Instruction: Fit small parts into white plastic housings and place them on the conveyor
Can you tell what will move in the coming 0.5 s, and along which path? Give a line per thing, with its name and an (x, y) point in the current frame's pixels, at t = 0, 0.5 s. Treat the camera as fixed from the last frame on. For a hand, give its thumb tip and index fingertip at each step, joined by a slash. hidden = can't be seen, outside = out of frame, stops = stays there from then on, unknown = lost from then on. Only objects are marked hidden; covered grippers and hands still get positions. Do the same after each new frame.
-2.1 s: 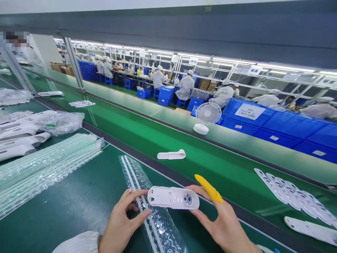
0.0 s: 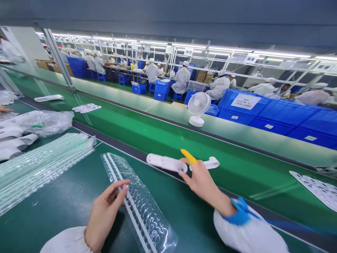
white plastic housing: (167, 163) (177, 153)
left hand: (131, 185)/(130, 181) (130, 185)/(126, 171)
right hand: (182, 172)/(179, 164) (220, 164)/(207, 158)

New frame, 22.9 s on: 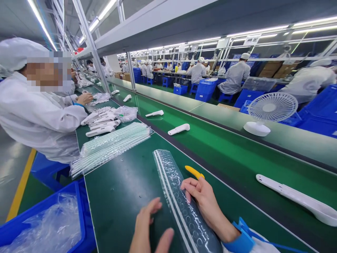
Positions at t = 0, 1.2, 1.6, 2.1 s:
white plastic housing: (179, 129) (179, 129) (179, 129) (208, 147)
clear plastic sheet with white strips: (182, 202) (163, 200) (164, 197) (152, 192)
left hand: (163, 219)/(156, 201) (173, 208)/(172, 214) (171, 204)/(170, 211) (151, 190)/(141, 176)
right hand: (183, 181)/(187, 186) (177, 204)/(173, 212) (179, 191)/(178, 200) (212, 150)/(214, 153)

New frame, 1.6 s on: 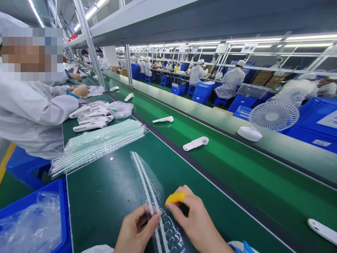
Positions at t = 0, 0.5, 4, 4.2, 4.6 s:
white plastic housing: (196, 143) (205, 149) (179, 188) (187, 146) (196, 145)
clear plastic sheet with white strips: (155, 202) (143, 196) (151, 202) stops
left hand: (162, 211)/(161, 217) (142, 195)/(133, 178) (155, 218)/(153, 200) (155, 215)/(155, 203) unknown
right hand: (171, 196)/(170, 206) (207, 153)/(210, 156) (199, 192)/(193, 180) (199, 154)/(198, 152) (214, 149)/(215, 146)

